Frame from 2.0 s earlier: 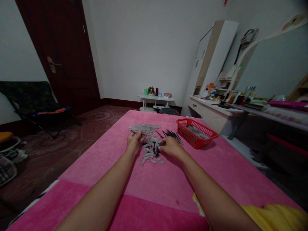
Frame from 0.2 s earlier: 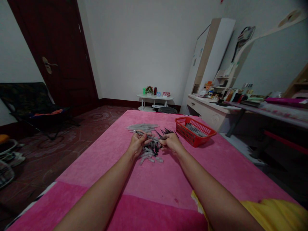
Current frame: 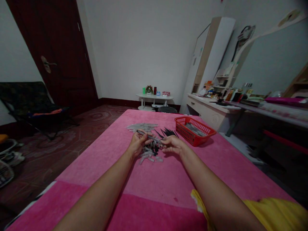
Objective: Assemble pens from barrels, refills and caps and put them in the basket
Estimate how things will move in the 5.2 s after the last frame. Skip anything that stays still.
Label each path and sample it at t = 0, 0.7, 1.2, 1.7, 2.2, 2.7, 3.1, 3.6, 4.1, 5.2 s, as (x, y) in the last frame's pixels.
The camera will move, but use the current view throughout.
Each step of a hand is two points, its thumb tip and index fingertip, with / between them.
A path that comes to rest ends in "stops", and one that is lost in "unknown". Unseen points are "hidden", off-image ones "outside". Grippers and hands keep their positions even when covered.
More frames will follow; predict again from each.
translucent grey pen: (146, 135) (148, 135) (205, 125) hidden hidden hidden hidden hidden hidden hidden
translucent grey pen barrel: hidden hidden hidden hidden hidden (142, 136) (150, 136) (147, 133) (147, 134) (134, 131)
left hand: (149, 135)/(144, 134) (148, 132)/(144, 132) (139, 130)/(139, 131) (144, 138)/(143, 136) (143, 140)/(144, 137) (141, 136)/(143, 137) (149, 138)/(151, 137) (145, 139)/(151, 133) (145, 138)/(150, 133) (136, 131)/(138, 127)
right hand: (159, 142)/(160, 142) (157, 139)/(157, 144) (204, 125)/(206, 124) (189, 124)/(189, 123) (168, 144)/(166, 142) (168, 143)/(167, 142) (163, 135)/(160, 134) (163, 138)/(161, 137) (163, 147)/(162, 144) (153, 148)/(153, 143)

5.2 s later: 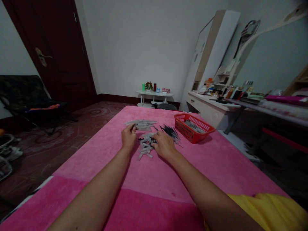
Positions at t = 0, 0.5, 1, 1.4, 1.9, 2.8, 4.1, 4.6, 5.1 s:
translucent grey pen barrel: (133, 127) (129, 126) (122, 125) (136, 129) (143, 130) (146, 130) stops
black pen refill: hidden hidden hidden hidden hidden (170, 134) (174, 129) (173, 129) (163, 130)
pile of pen caps and tips: (147, 145) (150, 141) (152, 141) stops
left hand: (135, 128)/(137, 123) (131, 127)/(133, 122) (124, 126)/(125, 122) (138, 129)/(140, 124) (143, 133)/(147, 128) (145, 133)/(149, 130) (145, 134)/(150, 131) (144, 134)/(149, 131) (146, 135)/(151, 132)
right hand: (152, 144)/(152, 139) (140, 155)/(137, 150) (131, 154)/(131, 146) (140, 143)/(139, 141) (167, 135)/(164, 132) (170, 135)/(169, 132) (173, 129)/(171, 130) (172, 129)/(170, 131) (164, 131)/(163, 133)

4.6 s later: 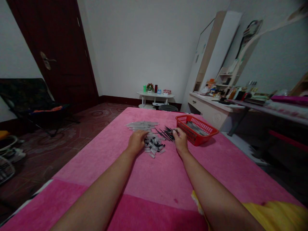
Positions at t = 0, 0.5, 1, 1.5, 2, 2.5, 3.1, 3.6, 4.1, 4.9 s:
translucent grey pen barrel: (147, 133) (148, 134) (134, 129) (143, 132) (147, 133) (149, 134) (151, 135) (151, 135) stops
black pen refill: (175, 131) (165, 132) hidden hidden hidden hidden hidden hidden hidden hidden
small black pen tip: hidden hidden hidden (163, 144) (162, 135) (161, 135) (161, 136) stops
left hand: (145, 136)/(150, 133) (147, 137)/(152, 134) (137, 129)/(139, 125) (143, 133)/(146, 129) (148, 136)/(152, 132) (149, 137)/(154, 134) (149, 138)/(155, 135) (151, 138)/(155, 135) stops
right hand: (174, 131)/(171, 133) (166, 133)/(164, 135) (164, 139)/(162, 139) (165, 147)/(162, 144) (162, 136)/(161, 135) (161, 136)/(162, 134) (162, 136)/(160, 135) (162, 136)/(160, 135) (161, 136)/(159, 135) (160, 135)/(160, 140)

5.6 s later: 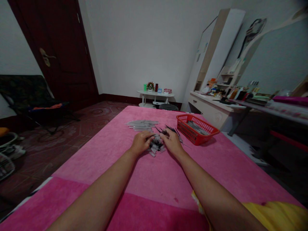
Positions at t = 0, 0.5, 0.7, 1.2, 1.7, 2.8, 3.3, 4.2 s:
translucent grey pen barrel: (153, 135) (154, 136) (154, 136) (154, 136) (129, 128) (137, 129) (139, 130) (142, 131)
translucent pen cap: hidden hidden hidden hidden (152, 147) (159, 135) stops
left hand: (154, 137)/(157, 135) (154, 139)/(157, 136) (154, 138)/(157, 136) (153, 137)/(157, 136) (131, 124)/(131, 125) (139, 125)/(139, 126) (142, 125)/(141, 127) (145, 126)/(144, 128)
right hand: (161, 134)/(161, 138) (161, 133)/(163, 141) (160, 134)/(161, 139) (160, 133)/(161, 140) (151, 146)/(150, 145) (157, 137)/(158, 132) (159, 139)/(157, 135) (160, 136)/(157, 134)

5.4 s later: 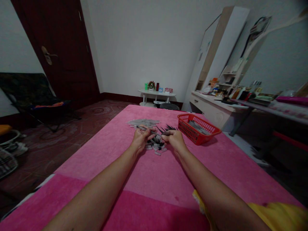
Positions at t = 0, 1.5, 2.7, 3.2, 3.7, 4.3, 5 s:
translucent grey pen barrel: (148, 131) (206, 120) hidden hidden hidden hidden hidden
translucent grey pen barrel: hidden hidden hidden (142, 129) (130, 120) (137, 123) (144, 129)
left hand: (151, 129)/(146, 129) (142, 134)/(146, 130) (141, 133)/(142, 133) (143, 131)/(145, 128) (132, 125)/(132, 123) (138, 127)/(139, 124) (144, 131)/(147, 128)
right hand: (162, 137)/(161, 135) (205, 121)/(206, 122) (169, 142)/(166, 138) (173, 142)/(175, 141) (149, 144)/(145, 142) (146, 142)/(145, 140) (170, 139)/(172, 138)

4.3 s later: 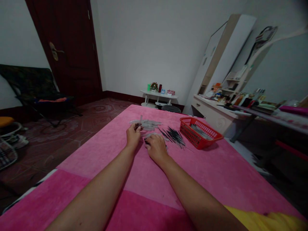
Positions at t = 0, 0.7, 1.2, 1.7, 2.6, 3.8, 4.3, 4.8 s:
translucent grey pen barrel: (140, 123) (146, 130) (148, 130) (149, 131) (152, 133) (144, 129) (149, 131) (152, 133)
black pen refill: hidden hidden (178, 132) (175, 132) (166, 133) hidden hidden hidden
left hand: (140, 127)/(141, 124) (147, 132)/(150, 129) (146, 132)/(151, 129) (147, 133)/(152, 130) (149, 136)/(155, 133) (145, 130)/(148, 126) (148, 133)/(152, 129) (150, 136)/(156, 133)
right hand: (148, 143)/(146, 141) (171, 142)/(173, 140) (181, 135)/(177, 133) (178, 134)/(174, 131) (172, 134)/(168, 132) (164, 145)/(163, 143) (168, 137)/(167, 137) (166, 135)/(165, 132)

